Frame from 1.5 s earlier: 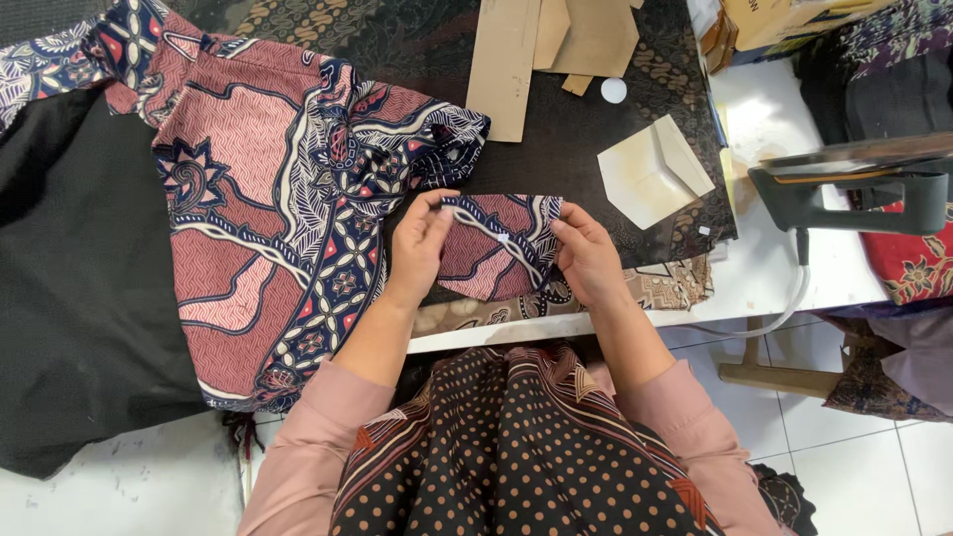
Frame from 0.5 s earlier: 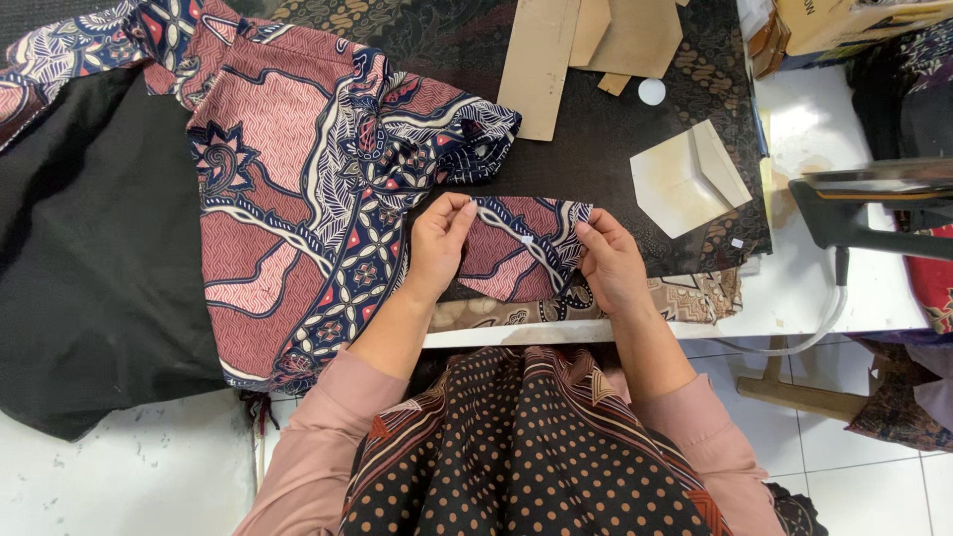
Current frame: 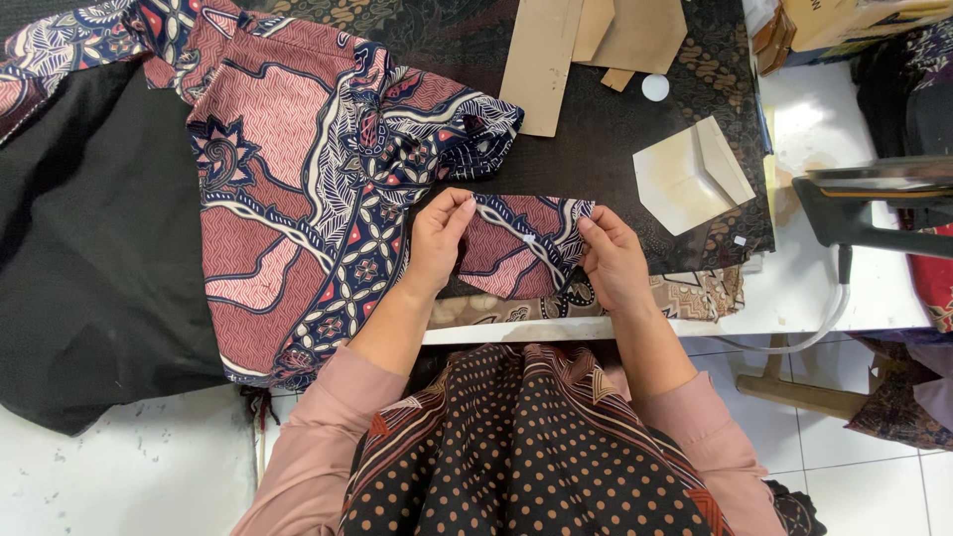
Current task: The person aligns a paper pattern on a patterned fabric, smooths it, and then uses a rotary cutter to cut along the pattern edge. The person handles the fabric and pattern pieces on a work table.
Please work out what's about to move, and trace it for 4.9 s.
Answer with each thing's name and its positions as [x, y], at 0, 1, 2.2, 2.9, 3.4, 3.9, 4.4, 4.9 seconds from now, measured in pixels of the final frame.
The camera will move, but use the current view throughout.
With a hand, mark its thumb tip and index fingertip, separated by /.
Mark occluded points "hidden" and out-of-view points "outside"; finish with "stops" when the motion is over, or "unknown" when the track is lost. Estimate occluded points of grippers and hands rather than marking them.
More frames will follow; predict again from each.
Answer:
small pink and navy batik fabric piece: [524, 244] [555, 217] [540, 240] [533, 238] [555, 282] [545, 226] [509, 259] [476, 244]
cream paper pocket pattern: [691, 177] [691, 177] [687, 157] [636, 154] stops
left hand: [471, 204]/[479, 204] [554, 281]/[548, 220] [501, 251]/[501, 205] [495, 225]/[486, 206] [510, 263]/[518, 225] [532, 268]/[544, 235] [484, 236]/[490, 231] [453, 215]/[455, 206]
right hand: [584, 221]/[579, 220] [564, 276]/[559, 246] [677, 209]/[674, 188] [540, 256]/[559, 217] [602, 251]/[603, 218] [563, 281]/[560, 250] [549, 224]/[556, 208] [725, 90]/[731, 94]

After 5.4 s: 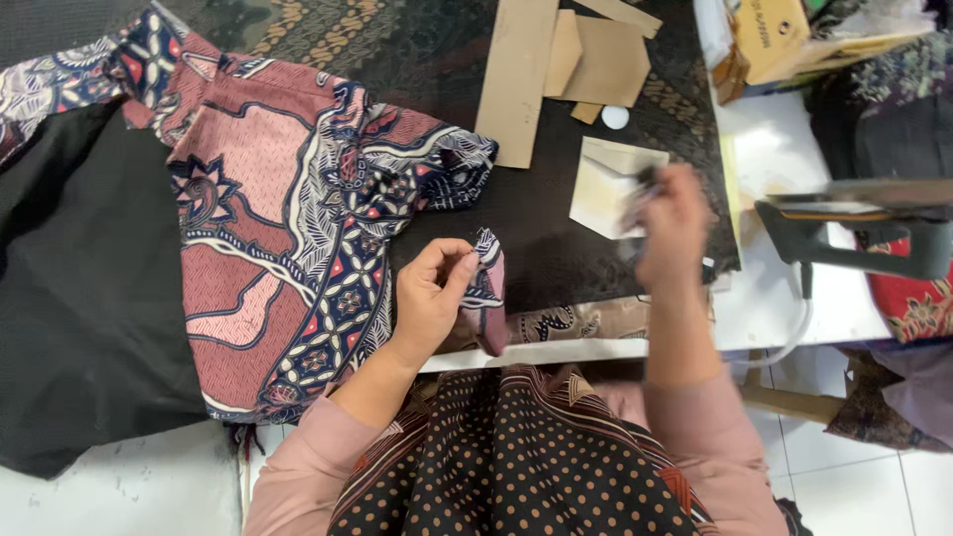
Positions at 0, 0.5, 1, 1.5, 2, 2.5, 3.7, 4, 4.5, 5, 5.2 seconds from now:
small pink and navy batik fabric piece: [485, 293] [511, 327] [518, 335] [514, 344] [522, 340] [520, 329] [532, 329] stops
blue and silver thread snips: [642, 201] [551, 295] [560, 281] [558, 288] [562, 286] [555, 336] [563, 313] [578, 309] [572, 304] [568, 306] [557, 322]
left hand: [472, 259]/[471, 259] [516, 294]/[513, 292] [520, 298]/[518, 293] [528, 306]/[525, 300] [525, 301]/[521, 299] [523, 294]/[524, 288] [534, 303]/[534, 297] [534, 305]/[534, 300] [539, 309]/[532, 305] [534, 300]/[528, 299] [534, 300]/[531, 297]
right hand: [645, 202]/[645, 179] [530, 294]/[541, 284] [538, 292]/[533, 291] [538, 296]/[539, 295] [543, 292]/[538, 292] [551, 327]/[538, 289] [558, 322]/[546, 295] [565, 310]/[556, 295] [553, 306]/[552, 305] [561, 314]/[554, 289] [557, 335]/[549, 298]

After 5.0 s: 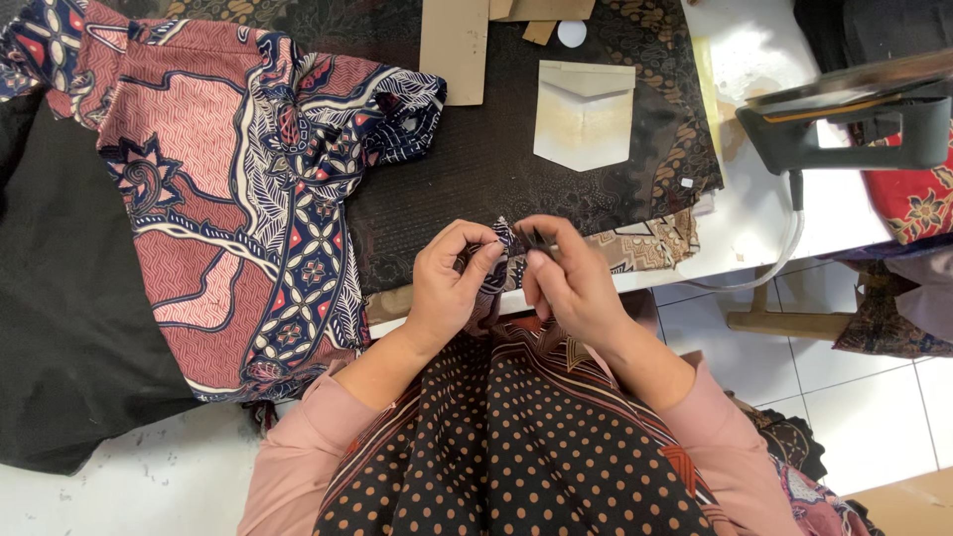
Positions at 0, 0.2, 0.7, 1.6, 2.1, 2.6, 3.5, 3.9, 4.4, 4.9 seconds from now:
blue and silver thread snips: [536, 249] [526, 267] [526, 266] [529, 263] [526, 266] [526, 265] [529, 266] [529, 266] [534, 254] [535, 239]
right hand: [529, 258]/[521, 233] [527, 280]/[517, 242] [524, 278]/[514, 245] [523, 271]/[515, 245] [525, 280]/[513, 244] [527, 281]/[515, 245] [527, 283]/[513, 243] [527, 279]/[512, 242] [528, 266]/[520, 240] [512, 256]/[517, 241]

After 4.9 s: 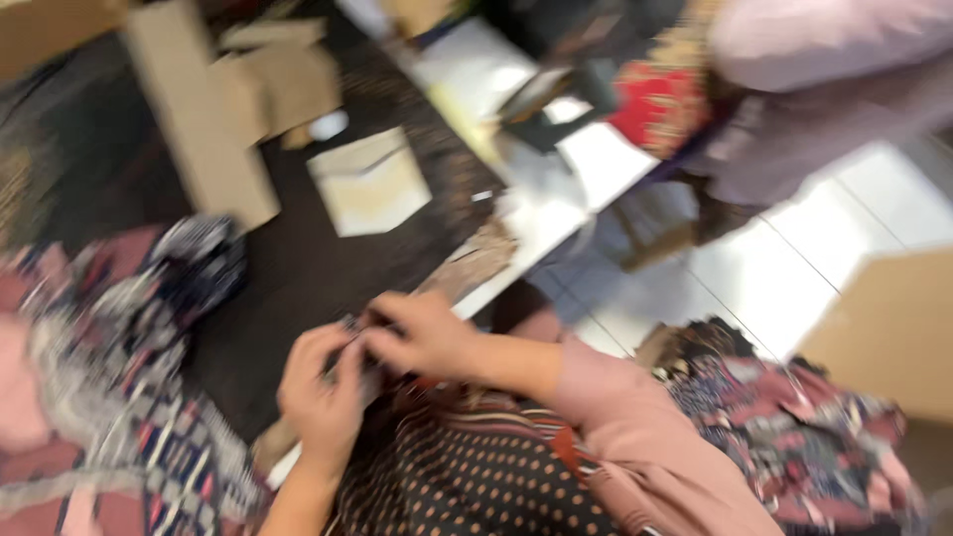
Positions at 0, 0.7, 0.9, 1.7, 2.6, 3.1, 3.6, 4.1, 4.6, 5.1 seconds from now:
small pink and navy batik fabric piece: [366, 350] [339, 353] [368, 349] [356, 356] [364, 344] [368, 338] [360, 340] [362, 343] [379, 348] [368, 330]
blue and silver thread snips: [383, 316] [374, 299] [371, 294] [379, 335] [382, 322] [394, 299] [393, 333] [395, 333] [400, 329] [387, 317]
left hand: [353, 344]/[349, 339] [324, 349]/[312, 339] [336, 342]/[327, 333] [342, 339]/[336, 339] [360, 344]/[352, 344] [361, 346]/[360, 341] [355, 339]/[350, 334] [358, 342]/[353, 340] [374, 350]/[363, 338] [374, 353]/[359, 346]
right hand: [367, 341]/[368, 325] [339, 328]/[341, 316] [355, 316]/[356, 313] [380, 350]/[361, 322] [378, 336]/[367, 319] [378, 311]/[381, 315] [397, 346]/[376, 317] [394, 348]/[376, 323] [400, 332]/[390, 317] [373, 329]/[374, 324]

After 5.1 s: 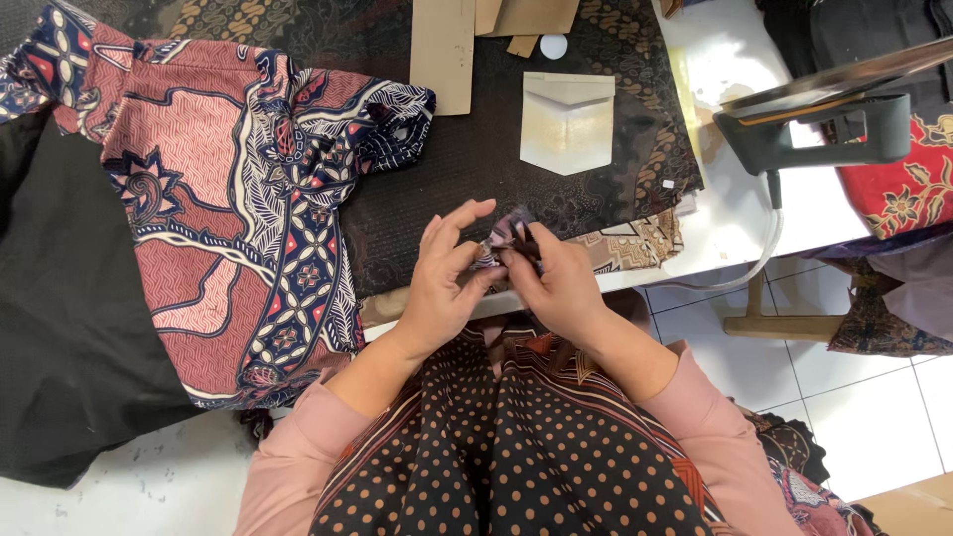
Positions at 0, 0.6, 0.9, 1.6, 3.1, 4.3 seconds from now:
small pink and navy batik fabric piece: [503, 250] [496, 270] [495, 273] [488, 267] [538, 268] [465, 321]
blue and silver thread snips: [526, 246] [519, 268] [517, 267] [510, 262] hidden [547, 205]
left hand: [502, 274]/[489, 262] [491, 261]/[483, 251] [490, 264]/[483, 250] [485, 259]/[487, 249] [530, 280]/[549, 217] [449, 263]/[453, 265]
right hand: [509, 252]/[510, 247] [519, 283]/[510, 246] [516, 282]/[509, 248] [512, 279]/[499, 247] [562, 292]/[566, 256] [515, 233]/[511, 229]

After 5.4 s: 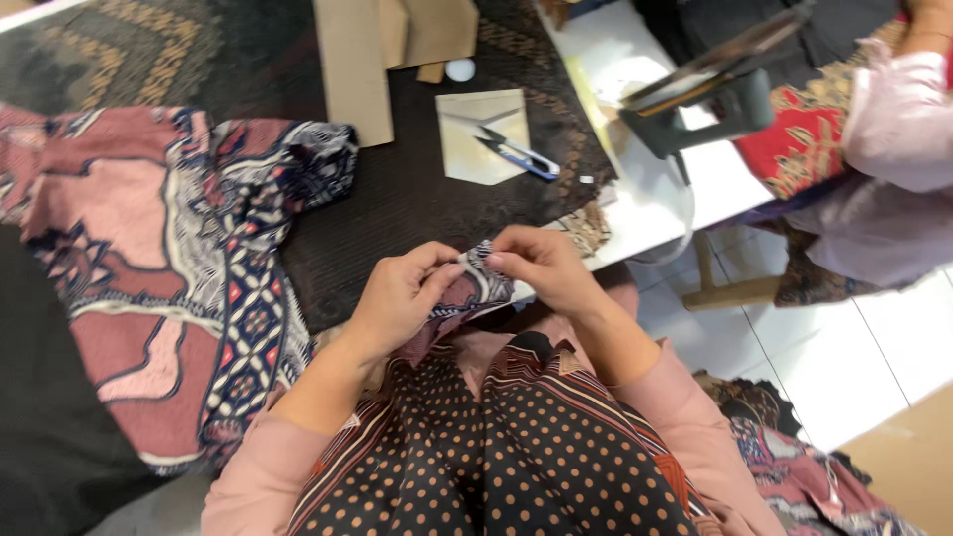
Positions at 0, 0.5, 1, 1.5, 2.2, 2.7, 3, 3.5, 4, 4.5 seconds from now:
small pink and navy batik fabric piece: [462, 293] [461, 292] [449, 317] [436, 293] [437, 274] [437, 295] [432, 282] [432, 263] [408, 268] [421, 255]
left hand: [460, 268]/[461, 263] [445, 280]/[452, 275] [428, 282]/[439, 268] [410, 280]/[416, 269] [416, 275]/[386, 223] [415, 274]/[389, 242] [422, 280]/[395, 240] [406, 285]/[424, 299] [430, 294]/[426, 292] [433, 296]/[425, 297]
right hand: [491, 263]/[492, 264] [459, 286]/[450, 270] [456, 263]/[456, 256] [476, 241]/[471, 243] [475, 249]/[474, 242] [452, 261]/[452, 267] [452, 265]/[456, 259] [451, 290]/[444, 290] [450, 286]/[452, 282] [458, 281]/[458, 278]

